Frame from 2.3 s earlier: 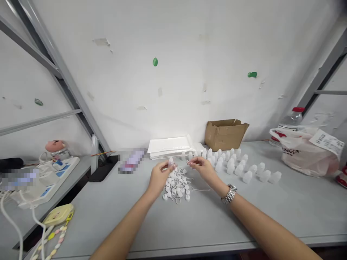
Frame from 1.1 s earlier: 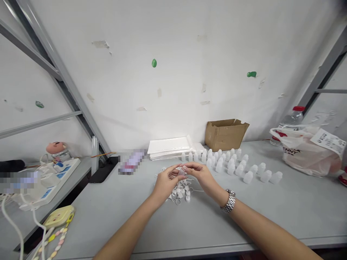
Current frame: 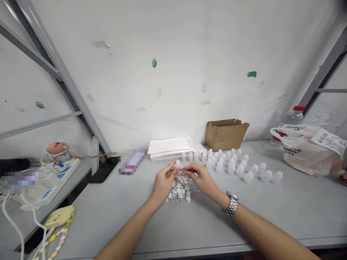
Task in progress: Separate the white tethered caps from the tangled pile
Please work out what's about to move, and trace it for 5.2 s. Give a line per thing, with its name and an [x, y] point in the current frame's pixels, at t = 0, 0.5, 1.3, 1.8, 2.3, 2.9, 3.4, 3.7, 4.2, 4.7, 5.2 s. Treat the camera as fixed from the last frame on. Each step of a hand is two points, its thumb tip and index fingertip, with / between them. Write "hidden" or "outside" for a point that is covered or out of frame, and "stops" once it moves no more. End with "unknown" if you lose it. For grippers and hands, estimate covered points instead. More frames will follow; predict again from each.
small translucent plastic bottle: [177, 168] [178, 167] [181, 169] [182, 170] [181, 168] [181, 168] [181, 170] [181, 170] [181, 168] [181, 170] [170, 162]
left hand: [179, 168]/[177, 160] [180, 170]/[177, 161] [183, 172]/[180, 167] [182, 172]/[179, 166] [182, 171]/[178, 165] [182, 171]/[178, 165] [182, 174]/[180, 167] [183, 173]/[179, 167] [182, 170]/[176, 164] [184, 172]/[179, 166] [173, 162]/[169, 156]
right hand: [185, 170]/[182, 172] [189, 166]/[184, 163] [187, 168]/[186, 166] [186, 170]/[186, 166] [186, 169]/[187, 165] [186, 171]/[185, 165] [187, 172]/[185, 169] [187, 171]/[186, 169] [186, 169]/[188, 173] [188, 171]/[180, 163] [186, 172]/[182, 169]

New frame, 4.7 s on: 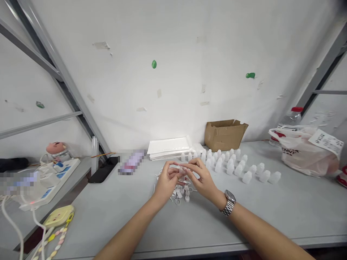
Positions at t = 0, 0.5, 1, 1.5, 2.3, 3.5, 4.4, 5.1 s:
small translucent plastic bottle: [181, 170] [170, 162] [167, 162] [168, 161] [172, 164] [185, 179] [183, 176] [181, 175]
left hand: [183, 171]/[179, 166] [172, 162]/[169, 156] [171, 161]/[168, 157] [171, 163]/[168, 155] [176, 165]/[173, 158] [187, 175]/[191, 175] [186, 176]/[186, 172] [181, 176]/[186, 170]
right hand: [187, 171]/[180, 163] [186, 172]/[181, 169] [186, 173]/[185, 173] [185, 170]/[182, 169] [188, 165]/[186, 167] stops

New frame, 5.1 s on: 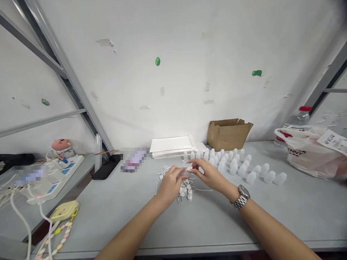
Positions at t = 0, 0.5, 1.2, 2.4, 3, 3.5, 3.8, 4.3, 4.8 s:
small translucent plastic bottle: [184, 173] [185, 173] [183, 171] [181, 168] [177, 164] [183, 167] [184, 168] [187, 170] [187, 170]
white plastic cap: [189, 168] [188, 168] [186, 169] [183, 163] [179, 159] [185, 164] [186, 165] [189, 167] [189, 167]
left hand: [183, 174]/[189, 169] [183, 176]/[190, 171] [179, 173]/[185, 168] [185, 167]/[183, 162] [180, 164]/[178, 159] [187, 169]/[184, 164] [187, 171]/[185, 165] [189, 173]/[187, 167] [189, 174]/[187, 168]
right hand: [190, 169]/[187, 165] [189, 169]/[190, 171] [187, 168]/[188, 173] [190, 168]/[187, 173] [196, 157]/[192, 159] [197, 158]/[194, 161] [197, 158]/[195, 162] [194, 160]/[192, 163] [195, 159]/[192, 163]

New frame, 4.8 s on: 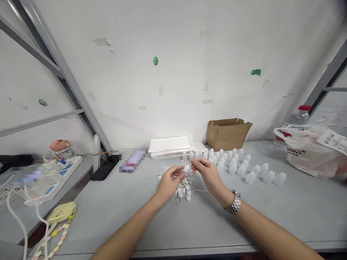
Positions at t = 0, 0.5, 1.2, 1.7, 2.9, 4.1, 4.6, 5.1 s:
small translucent plastic bottle: [185, 170] [186, 170] [186, 170] [186, 170] [184, 170] [156, 160] stops
white plastic cap: [187, 168] [188, 167] [188, 168] [188, 168] [187, 168] [157, 157] stops
left hand: [187, 174]/[185, 168] [187, 174]/[185, 169] [187, 174]/[186, 168] [187, 174]/[187, 169] [185, 173]/[186, 168] [160, 161]/[157, 158] [161, 162]/[157, 157] [163, 162]/[157, 156]

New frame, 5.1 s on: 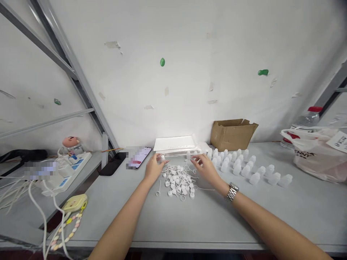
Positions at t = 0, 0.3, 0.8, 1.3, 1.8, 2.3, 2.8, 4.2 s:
small translucent plastic bottle: [188, 155] [188, 155] [189, 154] [189, 157] [184, 164] [187, 160] [178, 167] [181, 165]
left hand: [168, 160]/[161, 154] [171, 159]/[168, 158] [172, 168]/[171, 168] [172, 163]/[173, 165] [172, 162]/[171, 162] [170, 161]/[172, 157] [173, 159]/[173, 160] [177, 160]/[180, 160]
right hand: [192, 159]/[192, 158] [189, 153]/[194, 151] [188, 152]/[192, 151] [191, 152]/[196, 154] [185, 167]/[185, 166] [186, 162]/[187, 161] [180, 172]/[179, 169] [183, 169]/[183, 167]

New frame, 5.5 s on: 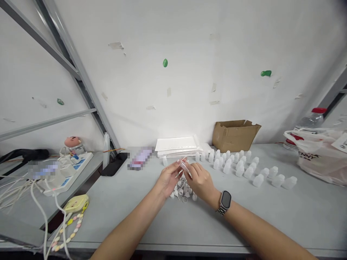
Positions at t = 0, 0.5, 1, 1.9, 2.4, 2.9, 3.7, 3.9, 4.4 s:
small translucent plastic bottle: [184, 167] [185, 165] [185, 166] [183, 165] [183, 165] [197, 152] [189, 159] [183, 164] [185, 164]
left hand: [181, 161]/[184, 159] [180, 161]/[182, 159] [182, 160]/[190, 162] [182, 161]/[186, 158] [181, 160]/[185, 160] [171, 173]/[176, 173] [177, 170]/[174, 169] [177, 167]/[173, 165] [180, 166]/[180, 162]
right hand: [186, 169]/[185, 169] [184, 167]/[184, 164] [184, 167]/[186, 174] [186, 165]/[186, 173] [185, 166]/[184, 171] [200, 153]/[198, 158] [191, 159]/[191, 164] [186, 165]/[187, 165] [187, 166]/[186, 164]

